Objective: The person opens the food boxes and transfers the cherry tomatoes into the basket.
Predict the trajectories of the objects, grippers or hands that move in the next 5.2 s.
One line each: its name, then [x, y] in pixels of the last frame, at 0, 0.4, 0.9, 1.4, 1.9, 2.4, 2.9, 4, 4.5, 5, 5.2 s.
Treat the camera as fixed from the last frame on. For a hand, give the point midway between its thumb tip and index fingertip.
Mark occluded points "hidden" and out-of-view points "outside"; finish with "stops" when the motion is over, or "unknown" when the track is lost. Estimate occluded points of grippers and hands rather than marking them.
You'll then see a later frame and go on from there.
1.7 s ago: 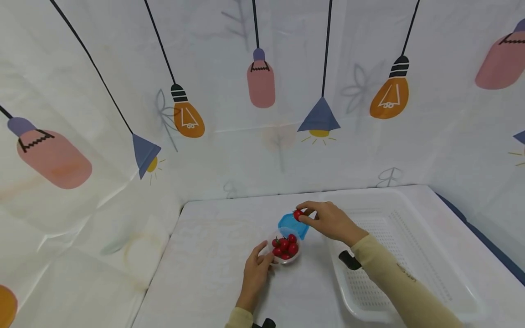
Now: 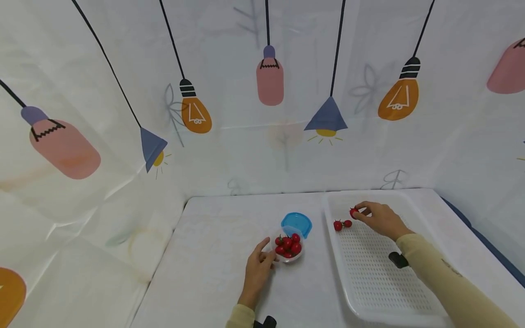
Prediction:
red cherry tomato: [354, 212] [356, 223] stops
right hand: [357, 215] [358, 228] [359, 229] [359, 227] [355, 212] [335, 201] [320, 204] [291, 227] [288, 240] [287, 246] [287, 248]

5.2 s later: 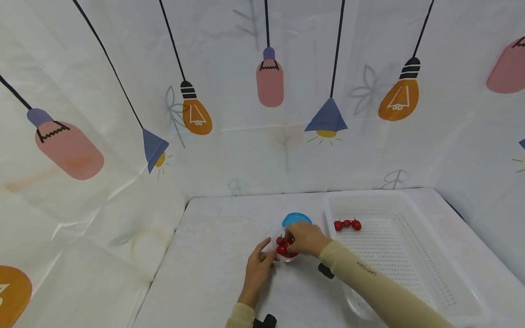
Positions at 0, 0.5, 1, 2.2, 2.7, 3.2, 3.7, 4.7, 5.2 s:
red cherry tomato: hidden hidden [291, 238] [298, 218] [314, 203] [336, 206] [355, 207] [365, 218] [365, 223]
right hand: [287, 249] [286, 250] [286, 249] [297, 222] [316, 207] [338, 209] [358, 212] [368, 222] [368, 228]

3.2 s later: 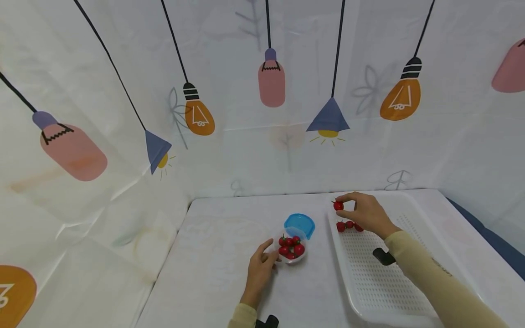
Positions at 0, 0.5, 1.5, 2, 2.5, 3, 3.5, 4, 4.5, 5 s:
red cherry tomato: [338, 206] [357, 208] [368, 218] [368, 224] stops
right hand: [341, 210] [361, 212] [371, 223] [371, 229] [371, 229] [368, 226] [363, 212] [345, 205] [323, 208] [302, 221]

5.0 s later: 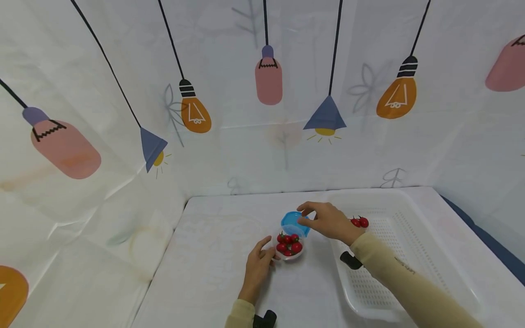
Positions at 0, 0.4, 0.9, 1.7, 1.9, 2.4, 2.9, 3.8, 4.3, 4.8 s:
red cherry tomato: [297, 247] [297, 247] [297, 247] [294, 245] [294, 244] [292, 243] [292, 237] [318, 213] [334, 209] [353, 203]
right hand: [299, 219] [292, 232] [292, 247] [293, 253] [293, 253] [291, 252] [293, 244] [320, 219] [337, 213] [356, 207]

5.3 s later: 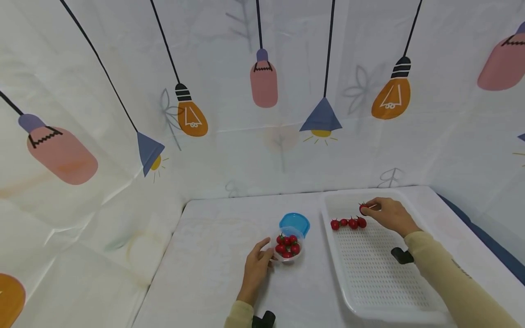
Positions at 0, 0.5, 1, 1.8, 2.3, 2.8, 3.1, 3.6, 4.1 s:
red cherry tomato: [363, 209] [367, 213] [369, 219] stops
right hand: [368, 211] [371, 215] [375, 221] [377, 223] [367, 210] [335, 201] [321, 205] [304, 208] [289, 219]

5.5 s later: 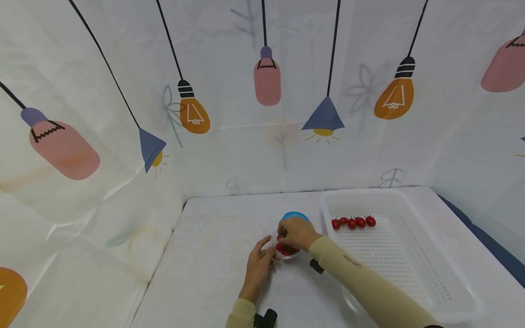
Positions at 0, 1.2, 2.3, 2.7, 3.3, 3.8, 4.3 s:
red cherry tomato: [281, 237] [282, 235] [317, 205] [344, 203] [372, 209] [380, 217] [381, 220]
right hand: [280, 242] [282, 237] [319, 209] [348, 206] [376, 212] [388, 221] [390, 226]

